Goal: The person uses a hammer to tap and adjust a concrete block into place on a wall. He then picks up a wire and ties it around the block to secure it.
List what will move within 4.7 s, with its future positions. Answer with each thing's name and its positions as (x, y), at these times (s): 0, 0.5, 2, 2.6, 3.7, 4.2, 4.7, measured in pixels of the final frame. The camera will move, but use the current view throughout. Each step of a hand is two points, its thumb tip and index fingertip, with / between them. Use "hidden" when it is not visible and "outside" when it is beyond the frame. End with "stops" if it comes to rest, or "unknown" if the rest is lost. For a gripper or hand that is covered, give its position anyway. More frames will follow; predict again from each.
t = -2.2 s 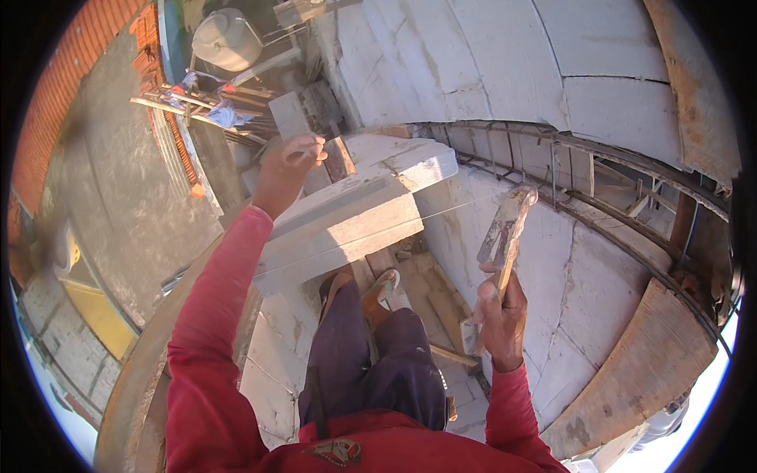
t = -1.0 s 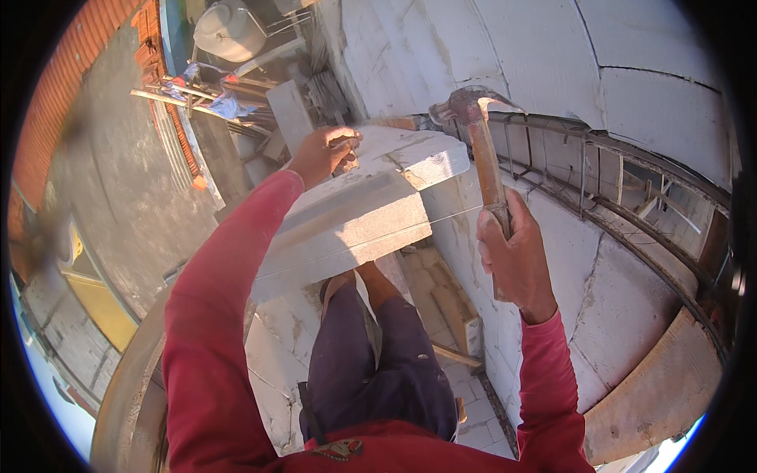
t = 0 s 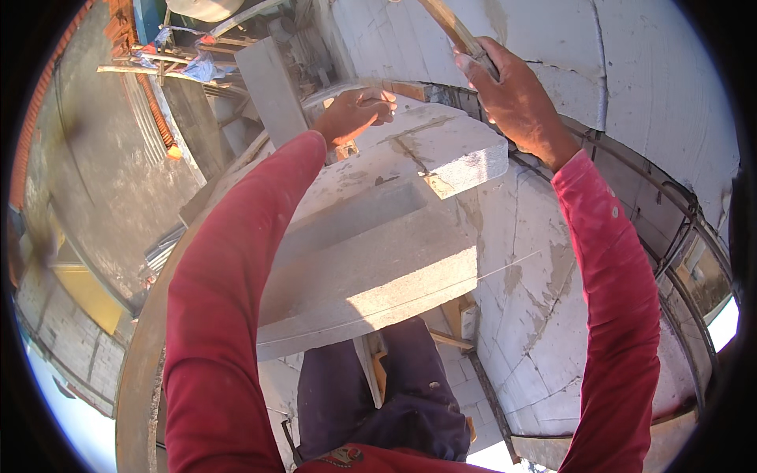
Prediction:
claw hammer with wooden handle: (450, 24) (433, 61) (340, 117) (354, 128) (218, 391) (218, 386) (230, 385)
thin metal nail: (376, 102) hidden (371, 42) (382, 45) hidden hidden hidden
left hand: (391, 110)/(393, 101) (361, 89)/(371, 92) (349, 22)/(360, 20) (381, 39)/(386, 24) (242, 371)/(217, 348) (236, 371)/(212, 346) (235, 391)/(211, 357)
right hand: (464, 62)/(469, 60) (457, 99)/(450, 74) (376, 36)/(383, 48) (379, 33)/(379, 40) (456, 101)/(455, 100) (443, 99)/(446, 98) (441, 96)/(442, 93)

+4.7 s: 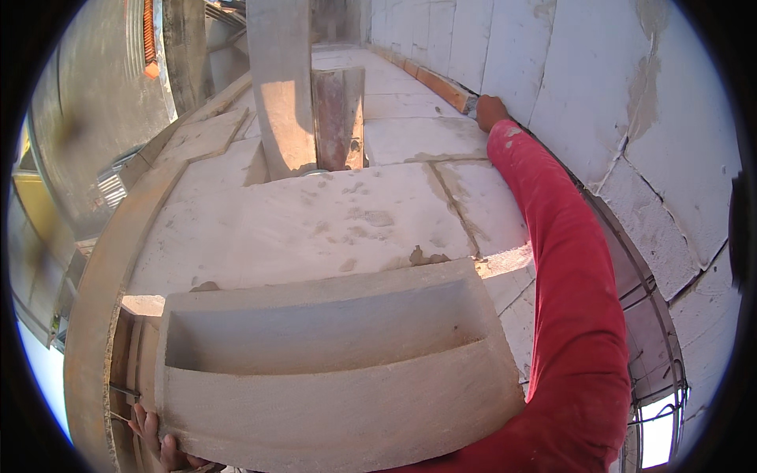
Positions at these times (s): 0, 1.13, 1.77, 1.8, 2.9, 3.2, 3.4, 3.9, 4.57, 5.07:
claw hammer with wooden handle: (195, 468) outside outside outside outside outside outside outside outside outside
left hand: (201, 472)/(164, 432) (188, 459)/(161, 431) (189, 463)/(164, 436) (189, 463)/(164, 437) (199, 463)/(166, 437) (198, 456)/(164, 436) (198, 457)/(162, 435) (196, 463)/(161, 435) (197, 465)/(159, 436) (191, 461)/(155, 433)
right hand: (481, 112)/(483, 109) (478, 112)/(479, 112) (478, 115)/(480, 114) (478, 115)/(480, 114) (474, 110)/(479, 109) (473, 109)/(479, 110) (471, 110)/(480, 108) (471, 111)/(478, 109) (470, 116)/(481, 109) (476, 97)/(489, 97)

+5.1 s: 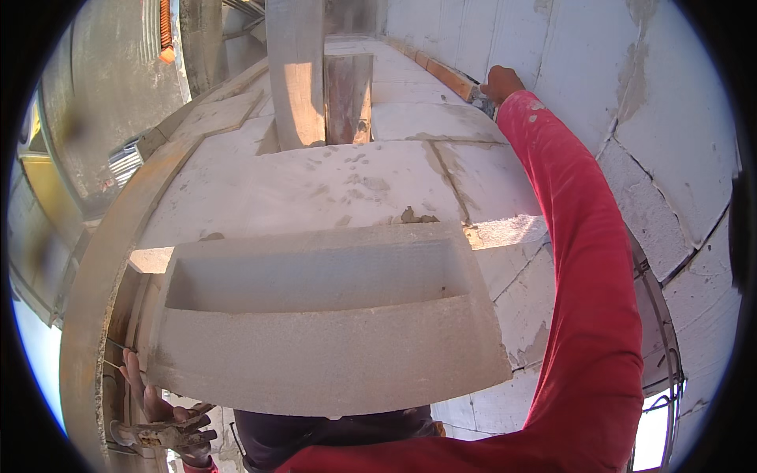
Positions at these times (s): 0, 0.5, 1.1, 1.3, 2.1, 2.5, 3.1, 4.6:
claw hammer with wooden handle: (163, 434) outside hidden (701, 375) (458, 98) (465, 110) (463, 104) hidden
thin metal nail: hidden hidden hidden (640, 420) hidden hidden hidden (633, 250)
left hand: (174, 411)/(143, 379) (175, 464)/(160, 455) unknown

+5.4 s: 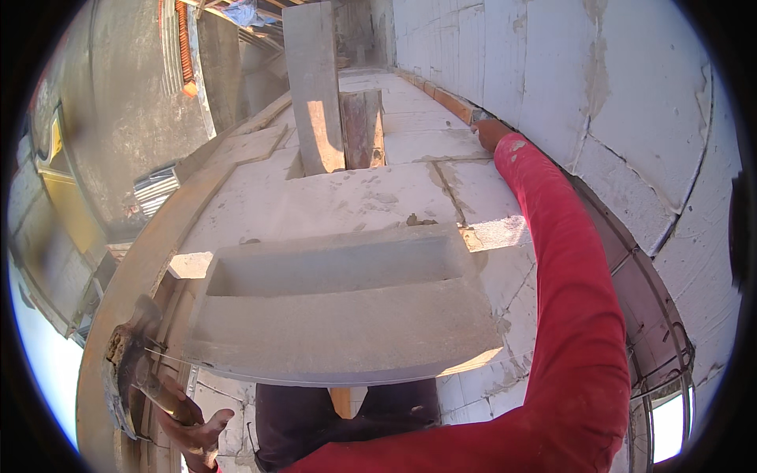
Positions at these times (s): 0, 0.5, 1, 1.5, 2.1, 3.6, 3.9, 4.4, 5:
claw hammer with wooden handle: (148, 384) (163, 380) (162, 389) (162, 403) (171, 403) (175, 411) (175, 419) (172, 405) (173, 397)
left hand: (231, 415)/(172, 384) (238, 404)/(189, 383) (234, 400)/(190, 389) (233, 396)/(194, 394) (242, 404)/(194, 381) (240, 408)/(199, 387) (232, 412)/(189, 391) (233, 408)/(191, 387) (234, 403)/(191, 384)
right hand: (482, 133)/(474, 131) (475, 133)/(470, 132) (485, 126)/(486, 125) stops

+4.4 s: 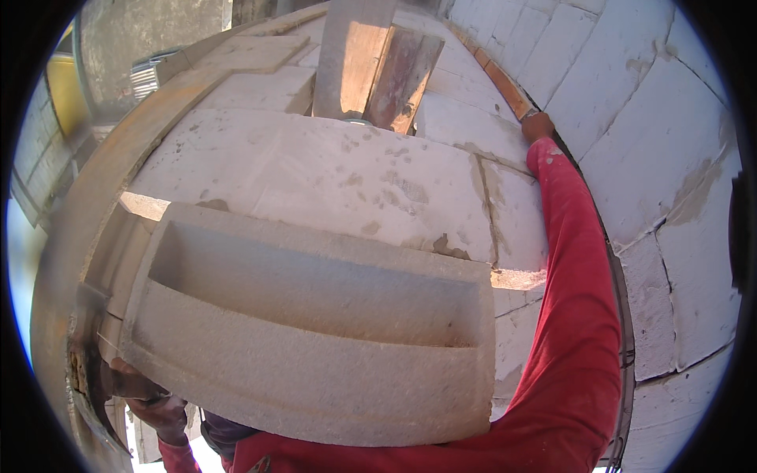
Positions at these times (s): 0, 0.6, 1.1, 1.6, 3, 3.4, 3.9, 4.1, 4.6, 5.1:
claw hammer with wooden handle: (118, 381) (119, 373) (120, 379) (137, 389) outside outside outside (400, 434) (460, 405) (417, 418)
left hand: (180, 385)/(136, 358) (181, 381)/(137, 355) (184, 380)/(137, 354) (197, 414)/(154, 387) outside outside outside/(300, 470) (326, 445)/(308, 431) (385, 425)/(387, 412) (356, 436)/(345, 432)
right hand: (524, 118)/(527, 120) (519, 116)/(526, 121) (518, 111)/(525, 114) (565, 73)/(569, 67) outside/(411, 466) (355, 395)/(360, 388) (359, 425)/(363, 415) (335, 397)/(335, 387) (334, 397)/(332, 384) (309, 383)/(305, 371)

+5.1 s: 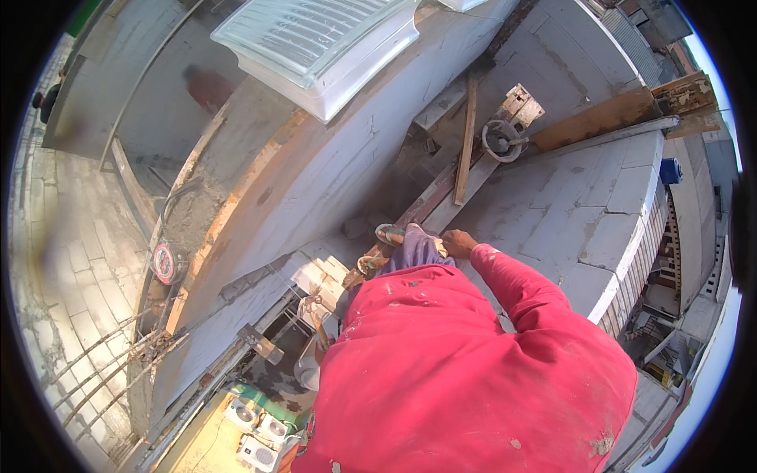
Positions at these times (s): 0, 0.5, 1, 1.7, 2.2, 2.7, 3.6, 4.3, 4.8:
claw hammer with wooden handle: (319, 329) (328, 320) (354, 250) (371, 210) (381, 206) (380, 205) (377, 212) (374, 198) (363, 219)
left hand: (331, 337)/(329, 344) (341, 330)/(338, 337) (364, 260)/(363, 271) (378, 218)/(376, 223) (387, 214)/(379, 216) (387, 213)/(380, 216) (385, 221)/(380, 227) (383, 212)/(378, 212) (381, 217)/(382, 218)
right hand: (438, 248)/(441, 245) (437, 206)/(440, 206) (428, 153)/(430, 151) (442, 117)/(444, 116) (441, 115)/(443, 109) (436, 99)/(440, 103) (434, 113)/(437, 113) (430, 104)/(435, 106) (390, 184)/(390, 183)

